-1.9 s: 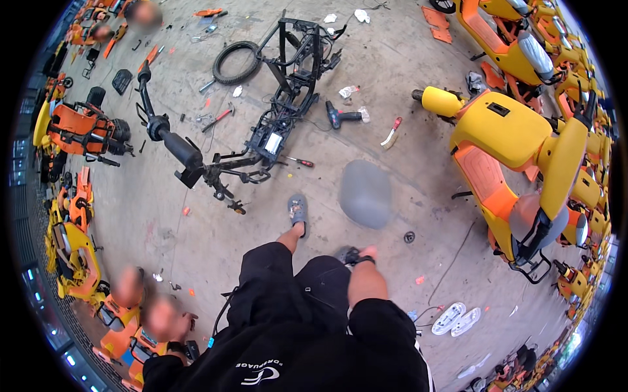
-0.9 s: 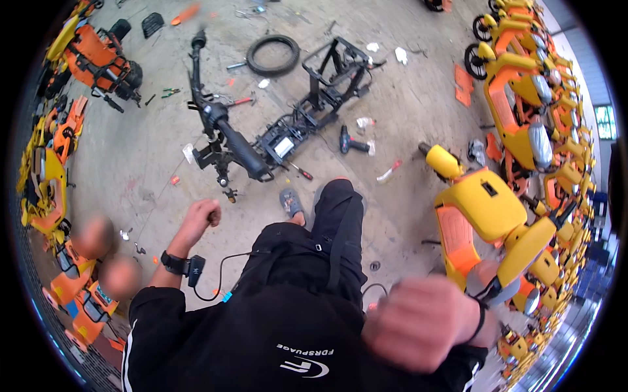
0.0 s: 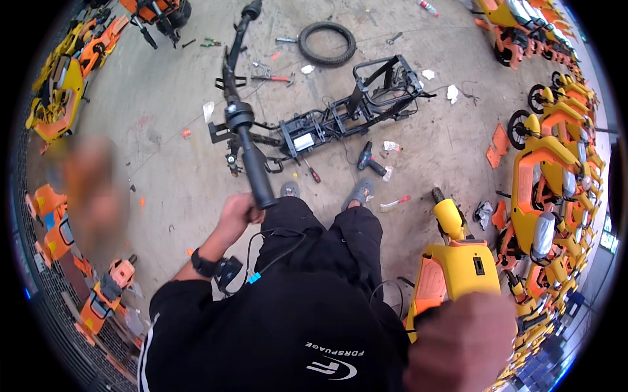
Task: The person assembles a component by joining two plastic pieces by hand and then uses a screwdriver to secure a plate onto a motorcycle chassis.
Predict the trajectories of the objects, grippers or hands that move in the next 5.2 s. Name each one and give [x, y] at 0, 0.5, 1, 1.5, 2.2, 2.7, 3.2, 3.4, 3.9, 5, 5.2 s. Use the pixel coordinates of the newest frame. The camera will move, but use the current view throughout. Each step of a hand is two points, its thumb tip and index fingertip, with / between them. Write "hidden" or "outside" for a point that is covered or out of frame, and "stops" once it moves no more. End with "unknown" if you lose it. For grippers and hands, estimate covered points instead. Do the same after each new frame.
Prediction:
small black plastic clips: hidden [306, 210] [309, 220] [311, 229] [326, 224] [326, 225] [328, 225] [328, 227] [282, 249] [292, 177] [297, 177]
left hand: [240, 198]/[251, 221] [303, 207]/[307, 208] [283, 228]/[287, 231] [306, 227]/[313, 219] [321, 220]/[325, 211] [322, 222]/[326, 211] [326, 220]/[329, 213] [326, 221]/[329, 215] [277, 247]/[283, 244] [290, 172]/[297, 172] [296, 170]/[303, 169]
right hand: [413, 336]/[417, 340] [366, 149]/[369, 149] [374, 152]/[376, 155] [369, 191]/[373, 192] [332, 221]/[327, 218] [333, 219]/[328, 216] [334, 219]/[331, 217] [334, 219]/[332, 216] [390, 170]/[384, 167] [358, 194]/[357, 193] [345, 200]/[341, 200]

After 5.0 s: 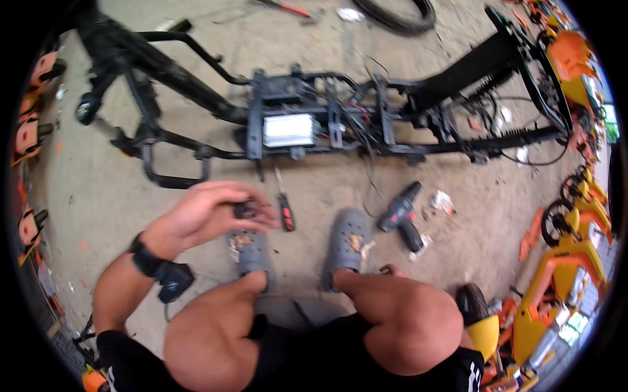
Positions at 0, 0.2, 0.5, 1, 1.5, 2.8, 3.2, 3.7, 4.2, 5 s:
small black plastic clips: [244, 210] [259, 217] [253, 239] [270, 227] [278, 221] hidden hidden [248, 230] outside [311, 368]
left hand: [245, 194]/[265, 202] [264, 195]/[288, 202] [260, 219]/[284, 219] [225, 228]/[234, 221] [277, 223]/[286, 219] [302, 228]/[307, 224] [297, 225]/[305, 223] [243, 231]/[250, 220] unknown
right hand: [384, 295]/[380, 289] [367, 331]/[355, 323] [363, 349]/[350, 342] [371, 357]/[357, 353] [374, 350]/[357, 343] [338, 228]/[334, 219] [332, 231]/[327, 223] [376, 223]/[371, 214] [496, 245]/[489, 235] [534, 326]/[532, 314]

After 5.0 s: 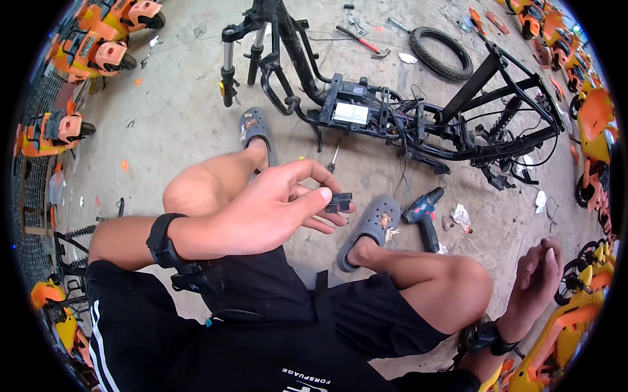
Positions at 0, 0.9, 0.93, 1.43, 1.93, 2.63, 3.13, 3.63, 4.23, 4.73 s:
small black plastic clips: [339, 202] [344, 211] [345, 211] [352, 205] [354, 199] [351, 194] [364, 176] [366, 170] [360, 171] [360, 174]
left hand: [331, 192]/[340, 191] [345, 190]/[341, 199] [345, 191]/[341, 199] [353, 183]/[347, 192] [349, 195]/[347, 200] [347, 188]/[342, 195] [357, 169]/[353, 175] [361, 163]/[356, 167] [353, 165]/[349, 171] [352, 167]/[353, 168]
right hand: [548, 250]/[542, 237] [351, 199]/[345, 194] [351, 198]/[345, 194] [358, 199]/[353, 201] [361, 192]/[356, 197] [358, 189]/[354, 193] [371, 171]/[367, 172] [372, 165]/[369, 169] [368, 167]/[365, 170] [365, 169]/[365, 170]

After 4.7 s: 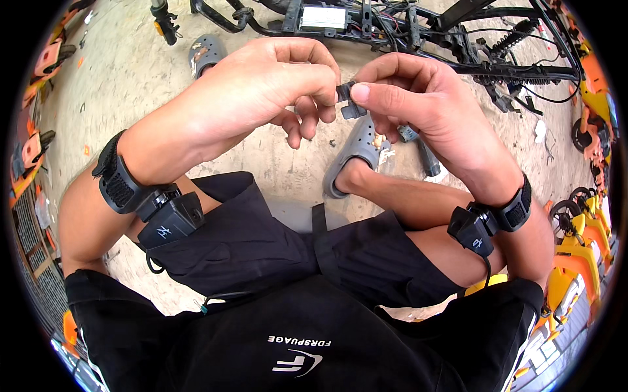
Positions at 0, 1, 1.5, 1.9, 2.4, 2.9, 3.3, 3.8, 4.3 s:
small dark screw: hidden hidden hidden hidden hidden [308, 107] [276, 103] [133, 89] [139, 94]
left hand: [335, 91]/[335, 91] [309, 115]/[307, 118] [310, 147]/[303, 143] [313, 144]/[303, 138] [310, 124]/[308, 127] [291, 84]/[317, 108] [255, 81]/[280, 97] [123, 84]/[142, 77] [129, 86]/[140, 88]
right hand: [358, 93]/[355, 92] [587, 78]/[577, 69] [421, 214]/[418, 213] [396, 198]/[398, 199] [411, 151]/[428, 142] [412, 152]/[430, 141] [403, 187]/[422, 178] [414, 148]/[435, 136] [412, 163]/[430, 149]

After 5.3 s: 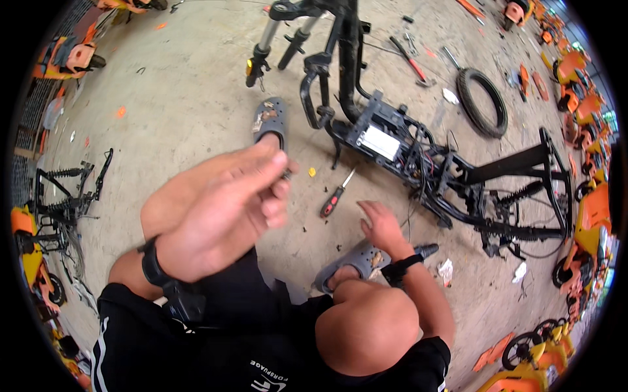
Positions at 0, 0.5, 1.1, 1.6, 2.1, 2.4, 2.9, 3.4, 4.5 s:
red and black screwdriver: [335, 198] [331, 212] [509, 260] [460, 221] [450, 223] [443, 220] [432, 228] [414, 227] [486, 209]
small dark screw: [287, 174] [253, 162] [297, 208] [309, 216] [309, 211] [307, 211] [300, 219] [297, 212] hidden
left hand: [270, 147]/[287, 167] [239, 150]/[262, 156] [282, 202]/[309, 201] [292, 212]/[318, 210] [292, 206]/[314, 207] [291, 206]/[311, 208] [289, 211]/[307, 217] [286, 205]/[302, 206] [162, 171]/[193, 173]
right hand: [365, 223]/[361, 203] [341, 217]/[335, 204] [568, 264]/[561, 216] [526, 240]/[516, 199] [518, 245]/[515, 199] [507, 244]/[509, 196] [494, 233]/[488, 203] [464, 237]/[465, 208] [536, 227]/[524, 223]

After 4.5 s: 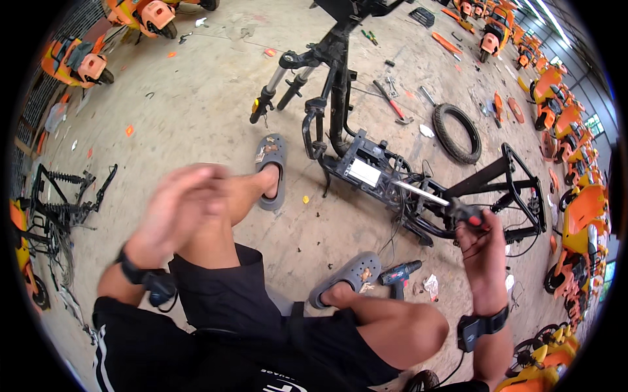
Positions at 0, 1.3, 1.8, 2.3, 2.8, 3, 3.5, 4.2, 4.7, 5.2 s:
red and black screwdriver: [453, 208] [389, 157] [388, 156] [390, 162] [393, 183] [394, 189] [393, 187] [383, 190] [377, 187] [379, 196]
small dark screw: hidden [353, 158] [353, 159] hidden hidden hidden hidden [328, 181] [330, 179] [332, 185]
left hand: [215, 165]/[235, 172] [336, 208]/[355, 194] [342, 204]/[355, 194] [331, 203]/[337, 197] [332, 190]/[332, 178] [328, 188]/[328, 176] [326, 193]/[329, 187] [323, 176]/[330, 181] [325, 171]/[329, 180] [328, 180]/[331, 186]
right hand: [498, 214]/[488, 214] [393, 152]/[403, 146] [394, 152]/[403, 145] [400, 160]/[410, 150] [400, 183]/[413, 176] [403, 187]/[415, 182] [402, 185]/[413, 180] [401, 185]/[413, 182] [392, 187]/[405, 181] [394, 193]/[400, 191]

